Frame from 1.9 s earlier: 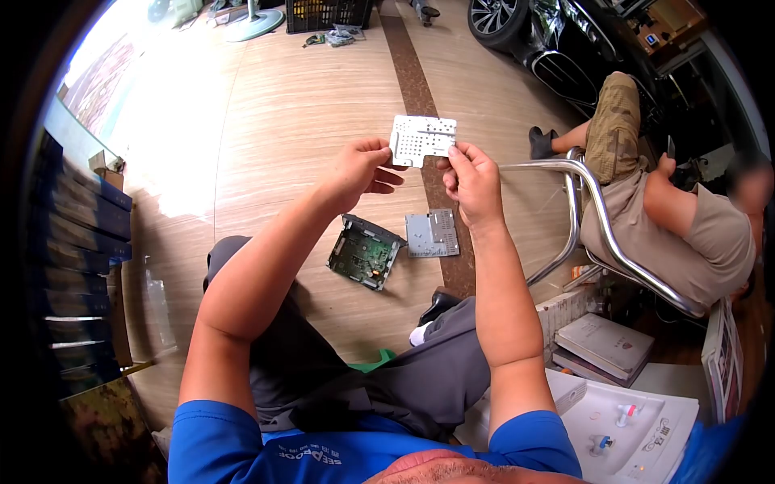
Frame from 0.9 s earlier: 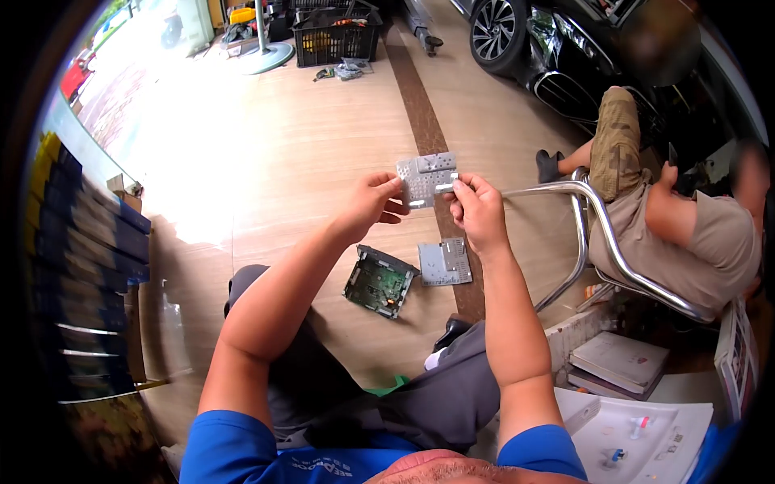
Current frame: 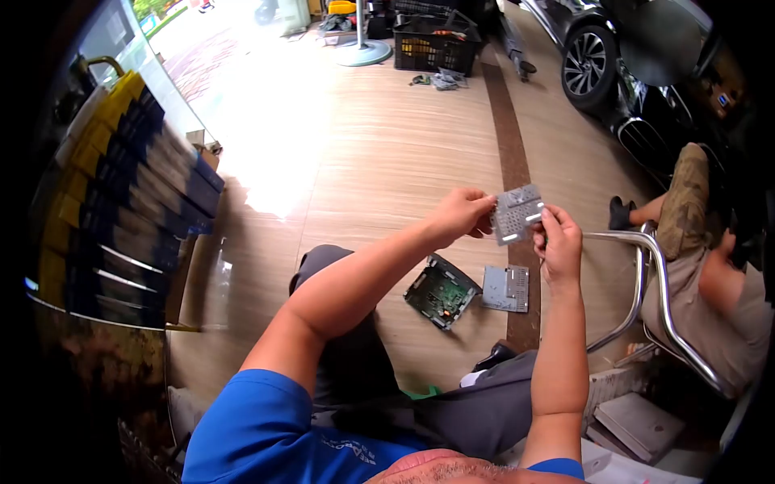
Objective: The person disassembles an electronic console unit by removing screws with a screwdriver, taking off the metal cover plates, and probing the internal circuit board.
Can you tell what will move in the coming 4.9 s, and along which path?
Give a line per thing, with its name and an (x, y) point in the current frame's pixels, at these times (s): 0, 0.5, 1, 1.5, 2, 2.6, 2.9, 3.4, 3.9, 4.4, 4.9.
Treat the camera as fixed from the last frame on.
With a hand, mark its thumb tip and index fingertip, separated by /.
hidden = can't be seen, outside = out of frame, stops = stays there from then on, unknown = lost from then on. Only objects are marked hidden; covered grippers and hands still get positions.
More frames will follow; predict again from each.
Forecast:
small perforated metal plate: (517, 213) (510, 189) (519, 190) (509, 198) (502, 203) (502, 211) (499, 201) (511, 205) (501, 219) (500, 199) (510, 206)
left hand: (494, 196)/(496, 212) (480, 181)/(488, 192) (488, 190)/(498, 202) (483, 185)/(495, 192) (479, 177)/(490, 185) (478, 179)/(487, 188) (470, 174)/(479, 179) (481, 182)/(491, 190) (486, 184)/(494, 199) (476, 176)/(489, 186) (484, 182)/(500, 194)
right hand: (544, 210)/(538, 207) (531, 211)/(523, 212) (531, 212)/(525, 216) (528, 216)/(521, 220) (522, 219)/(517, 222) (527, 217)/(520, 218) (527, 215)/(520, 217) (538, 212)/(529, 213) (530, 215)/(524, 221) (524, 216)/(518, 218) (537, 212)/(534, 211)

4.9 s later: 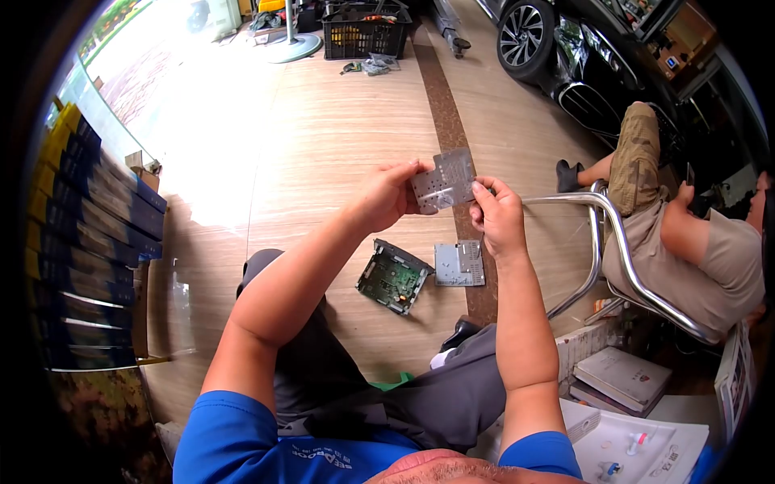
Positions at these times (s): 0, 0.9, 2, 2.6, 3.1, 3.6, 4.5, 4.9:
small perforated metal plate: (444, 181) (435, 186) (447, 192) (445, 198) (437, 201) (433, 201) stops
left hand: (414, 161)/(431, 170) (417, 165)/(437, 174) (419, 168)/(433, 174) (422, 176)/(435, 189) (425, 169)/(431, 182) stops
right hand: (474, 184)/(471, 184) (471, 184)/(465, 185) (472, 186)/(467, 191) (465, 187)/(462, 191) (453, 196)/(452, 196) (450, 197)/(448, 198) (447, 200)/(446, 197) (444, 203)/(444, 198)

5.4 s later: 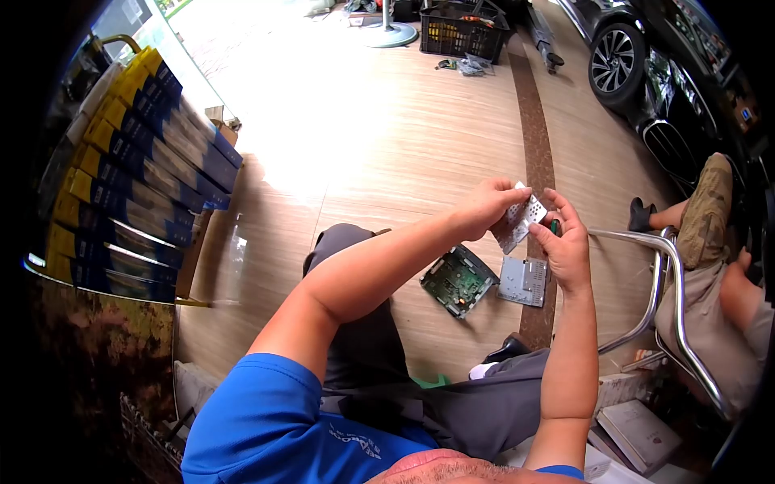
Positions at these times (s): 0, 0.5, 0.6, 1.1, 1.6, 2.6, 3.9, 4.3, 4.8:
small perforated metal plate: (518, 219) (516, 219) (517, 218) (518, 214) (517, 211) (542, 191) (516, 223) (520, 233) (530, 251)
green-handled screwdriver: (555, 226) (553, 228) (554, 228) (558, 226) (540, 231) (547, 236) hidden hidden hidden
left hand: (527, 189)/(528, 201) (525, 188)/(528, 200) (524, 187)/(527, 200) (521, 180)/(528, 196) (520, 176)/(526, 192) (521, 170)/(523, 160) (513, 181)/(500, 171) (523, 198)/(509, 182) (526, 206)/(513, 185)
right hand: (531, 224)/(541, 197) (527, 228)/(534, 200) (528, 225)/(535, 200) (531, 219)/(545, 194) (500, 245)/(547, 186) (566, 215)/(546, 190) (517, 242)/(532, 202) (528, 242)/(545, 216) (535, 269)/(550, 265)

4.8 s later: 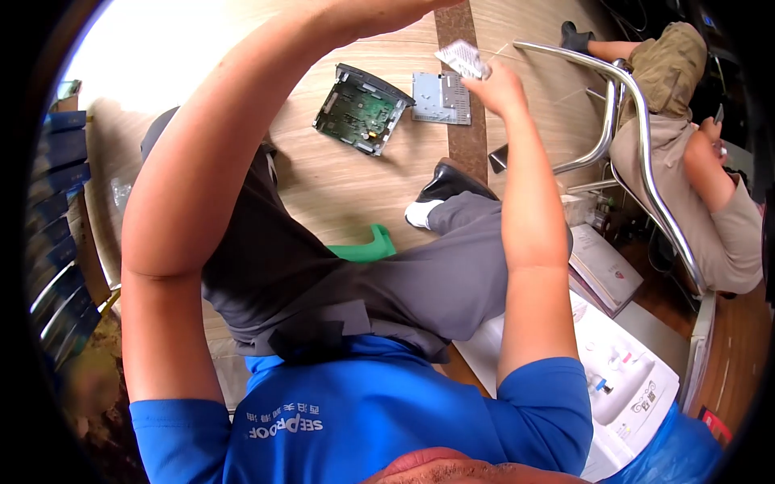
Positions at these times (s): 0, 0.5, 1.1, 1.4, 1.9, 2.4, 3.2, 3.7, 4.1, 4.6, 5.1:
small perforated metal plate: (463, 59) (470, 119) (466, 102) (460, 99) (441, 87) stops
green-handled screwdriver: hidden hidden hidden hidden hidden hidden (454, 114) (401, 107) stops
left hand: outside (380, 23)/outside (343, 56)/(364, 25) (347, 56)/(370, 26) (348, 40)/(341, 20) (328, 42)/(317, 25) (403, 27)/(380, 13) (389, 17)/(373, 12) (366, 16)/(363, 16) (373, 16)/(362, 19) (374, 13)/(363, 17)
right hand: (465, 84)/(483, 78) (465, 130)/(480, 136) (458, 116)/(473, 117) (450, 113)/(464, 114) (383, 124)/(397, 126) (401, 123)/(410, 120) (444, 119)/(448, 112) (400, 110)/(404, 104) (395, 108)/(402, 103) stops

